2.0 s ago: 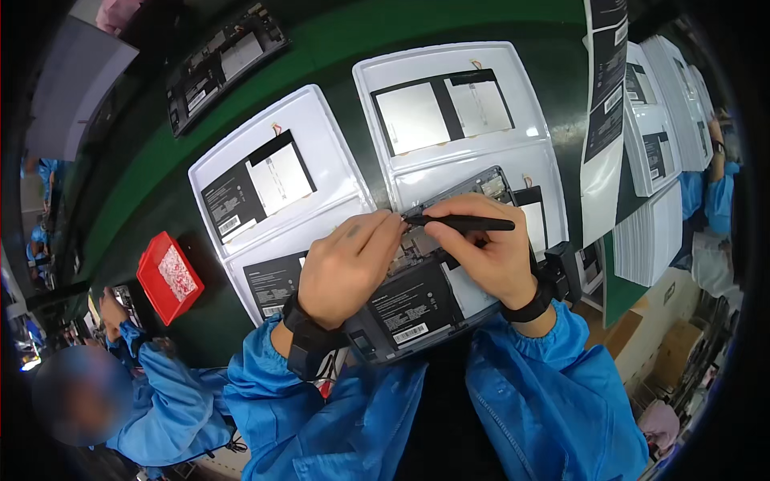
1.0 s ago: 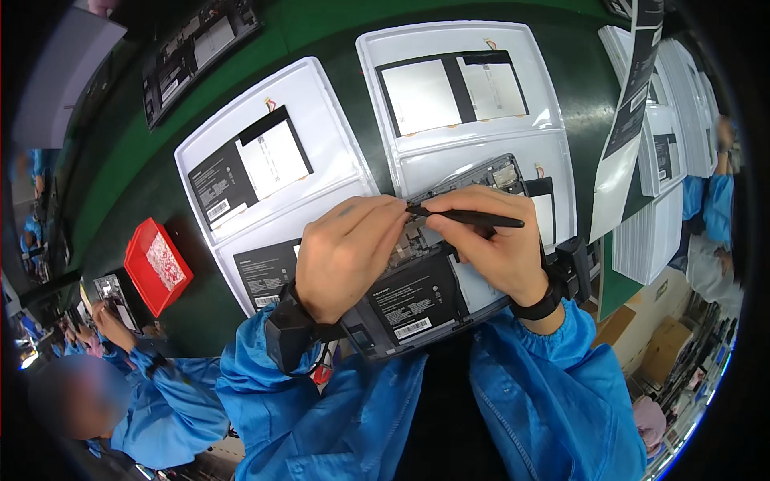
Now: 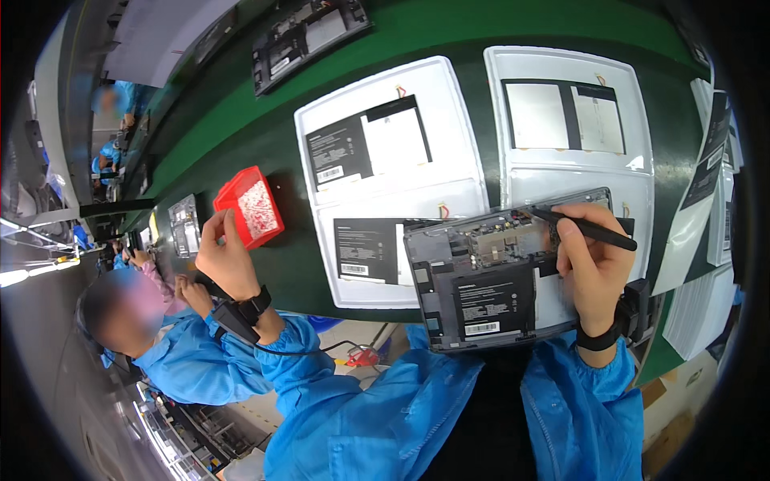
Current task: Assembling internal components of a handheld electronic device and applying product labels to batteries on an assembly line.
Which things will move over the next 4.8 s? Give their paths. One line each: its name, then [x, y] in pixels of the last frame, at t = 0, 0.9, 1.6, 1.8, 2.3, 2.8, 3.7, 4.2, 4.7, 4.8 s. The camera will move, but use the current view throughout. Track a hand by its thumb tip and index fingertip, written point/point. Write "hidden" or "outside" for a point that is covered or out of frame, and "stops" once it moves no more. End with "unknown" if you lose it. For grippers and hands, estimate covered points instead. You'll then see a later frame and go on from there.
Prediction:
left hand: [228, 212]/[223, 210] [491, 229]/[495, 205] [500, 223]/[502, 211] [499, 222]/[502, 209] [498, 217]/[499, 204] [490, 238]/[507, 219] [493, 233]/[510, 211] [493, 237]/[506, 217] stops
right hand: [558, 232]/[561, 214] [552, 227]/[554, 212] [550, 218]/[549, 209] [547, 216]/[546, 207] [548, 216]/[548, 207] [546, 218]/[547, 209] [552, 210]/[550, 203] [539, 226]/[540, 213] [547, 219]/[548, 211] [545, 219]/[545, 211]

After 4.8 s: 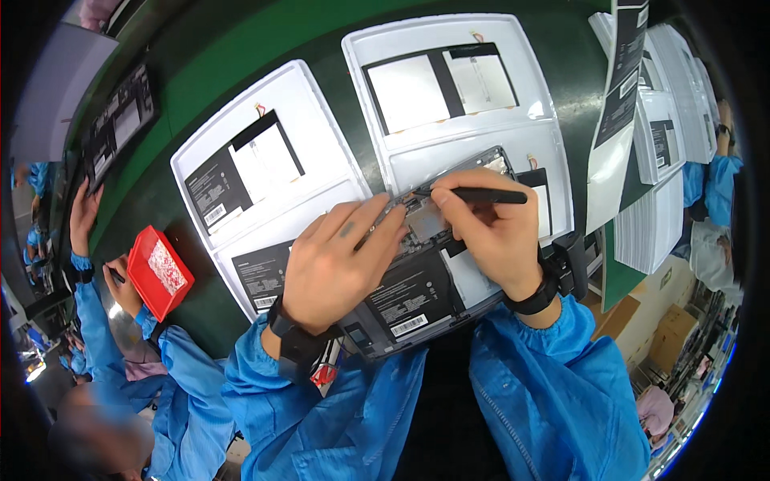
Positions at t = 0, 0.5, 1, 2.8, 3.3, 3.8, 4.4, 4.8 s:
open tablet chassis with battery: [427, 256] [415, 249] [320, 63] [235, 26] stops
open tablet chassis with battery: hidden hidden hidden outside outside [415, 230] [423, 262] [429, 260]
black tweezers: [472, 194] [541, 206] [606, 180] [594, 172] [597, 181] [604, 159] [506, 184] [485, 195]
left hand: [391, 235]/[397, 214] [327, 307]/[316, 280] [200, 101]/[207, 69] outside outside [341, 310]/[335, 290] [427, 194]/[417, 185] [406, 214]/[404, 200]
right hand: [438, 201]/[437, 191] [506, 220]/[504, 206] [589, 168]/[594, 160] [584, 160]/[585, 159] [588, 167]/[582, 169] [588, 157]/[583, 139] [476, 192]/[477, 165] [455, 202]/[455, 182]

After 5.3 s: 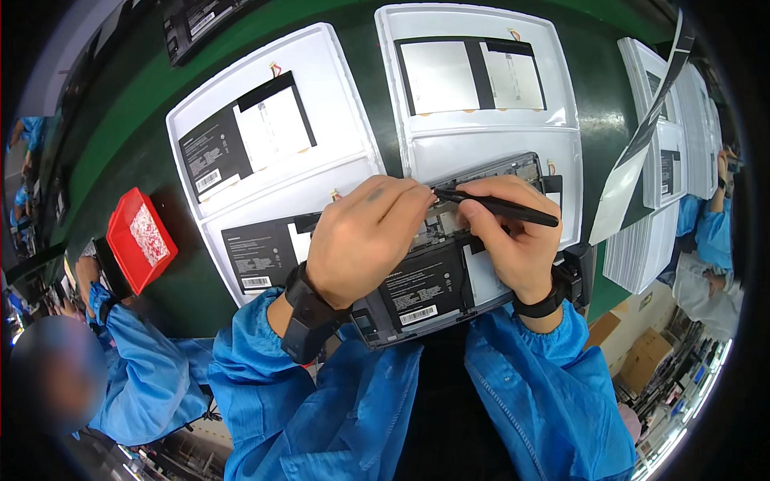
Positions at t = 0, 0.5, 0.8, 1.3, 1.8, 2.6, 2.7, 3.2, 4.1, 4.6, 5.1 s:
black tweezers: [499, 206] [499, 206] [499, 205] [503, 202] [513, 196] [528, 194] [527, 193] [614, 200] [513, 212] [507, 215] [521, 199]
left hand: [420, 208]/[422, 193] [417, 209]/[422, 193] [417, 210]/[423, 193] [411, 210]/[419, 193] [338, 206]/[339, 196] [417, 201]/[421, 183] [418, 200]/[422, 182] [428, 200]/[430, 183] [438, 201]/[437, 184] [433, 203]/[434, 187] [430, 208]/[430, 189]
right hand: [463, 209]/[467, 188] [464, 209]/[465, 188] [464, 208]/[465, 189] [464, 206]/[464, 189] [481, 200]/[479, 181] [497, 191]/[495, 175] [495, 191]/[492, 176] [616, 198]/[602, 174] [481, 210]/[487, 189] [472, 209]/[479, 192] [487, 197]/[484, 185]

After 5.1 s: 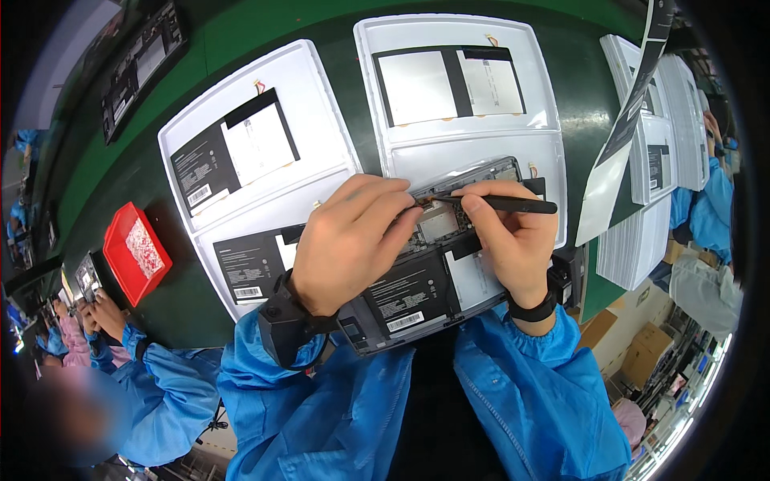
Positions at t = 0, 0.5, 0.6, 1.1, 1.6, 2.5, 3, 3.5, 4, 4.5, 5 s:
open tablet chassis with battery: [423, 259] [423, 257] [423, 258] [424, 258] [421, 256] [419, 256] [405, 253] [414, 237] [179, 25] outside [216, 27]
black tweezers: [499, 203] [490, 201] [489, 200] [487, 197] [485, 195] [471, 206] [478, 201] [582, 187] [556, 205] [549, 208] hidden
left hand: [410, 217]/[408, 198] [404, 212]/[402, 198] [402, 210]/[401, 193] [401, 215]/[405, 196] [394, 230]/[406, 203] [393, 231]/[404, 206] [272, 272]/[267, 259] [350, 278]/[334, 226] [137, 69]/[156, 9] [142, 32]/[146, 29] outside
right hand: [465, 203]/[462, 192] [457, 201]/[454, 189] [457, 200]/[454, 188] [456, 197]/[452, 187] [452, 196]/[449, 191] [440, 214]/[438, 196] [447, 203]/[445, 191] [581, 182]/[567, 161] [541, 199]/[540, 186] [527, 199]/[534, 184] [558, 185]/[564, 185]

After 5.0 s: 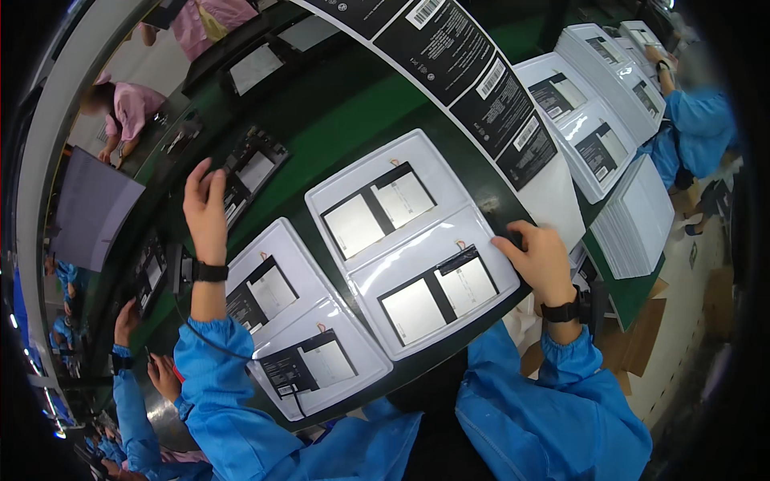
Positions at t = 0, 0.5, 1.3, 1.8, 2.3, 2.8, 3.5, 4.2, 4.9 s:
long strip of black labels: [481, 84] [419, 72] [413, 117] [437, 155] stops
black barcode label: [526, 150] [494, 164] [488, 217] [459, 269] [430, 286] [430, 321] [392, 254] [384, 263] [369, 258]
black barcode label: [496, 111] [458, 116] [450, 164] [441, 157] stops
left hand: [218, 175]/[209, 162] [478, 126]/[485, 114] [469, 177]/[479, 157] [419, 345]/[406, 289] [373, 320]/[342, 278] [407, 341]/[401, 319] [431, 379]/[432, 361] [343, 305]/[357, 279] [444, 315]/[425, 235]
right hand: [499, 239]/[511, 234] [515, 141]/[516, 123] [519, 194]/[521, 183] [472, 290]/[482, 290] [443, 284]/[440, 282] [434, 317]/[428, 311] [403, 253]/[408, 252] [399, 260]/[405, 257] [476, 320]/[483, 312]

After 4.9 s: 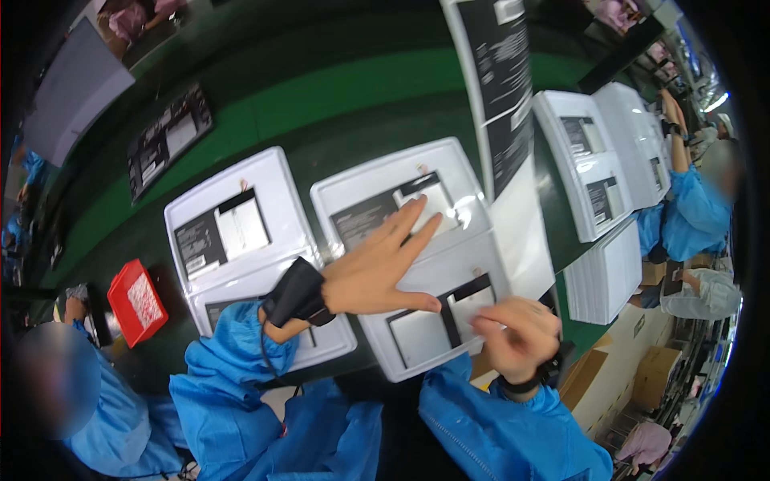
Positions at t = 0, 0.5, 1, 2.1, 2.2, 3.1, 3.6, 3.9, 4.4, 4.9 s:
long strip of black labels: [505, 120] [467, 14] [467, 20] [518, 220] stops
black barcode label: [365, 221] [373, 239] [373, 239] [373, 239] [373, 239] [373, 239] [373, 239] [370, 235] [365, 233] [204, 215]
black barcode label: [510, 144] [505, 153] [511, 166] [431, 342] [434, 338] [428, 334] [420, 320] [432, 328] [442, 336] [245, 337]
white plastic tray holding two batteries: [415, 255] [415, 255] [415, 255] [415, 255] [415, 255] [415, 255] [422, 253] [427, 255] [438, 255] [257, 254]
left hand: [430, 304]/[433, 216] [513, 71]/[522, 78] [501, 66]/[508, 73] [375, 370]/[380, 349] [373, 362]/[380, 348] [388, 360]/[403, 345] [459, 379]/[456, 323] [426, 395]/[432, 376] [397, 360]/[383, 371] [211, 352]/[197, 331]
right hand: [470, 318]/[480, 311] [542, 121]/[544, 99] [549, 143]/[564, 134] [457, 343]/[456, 340] [459, 340]/[458, 339] [456, 339]/[455, 335] [516, 285]/[524, 271] [521, 280]/[525, 272] [549, 284]/[551, 274] [362, 315]/[358, 293]

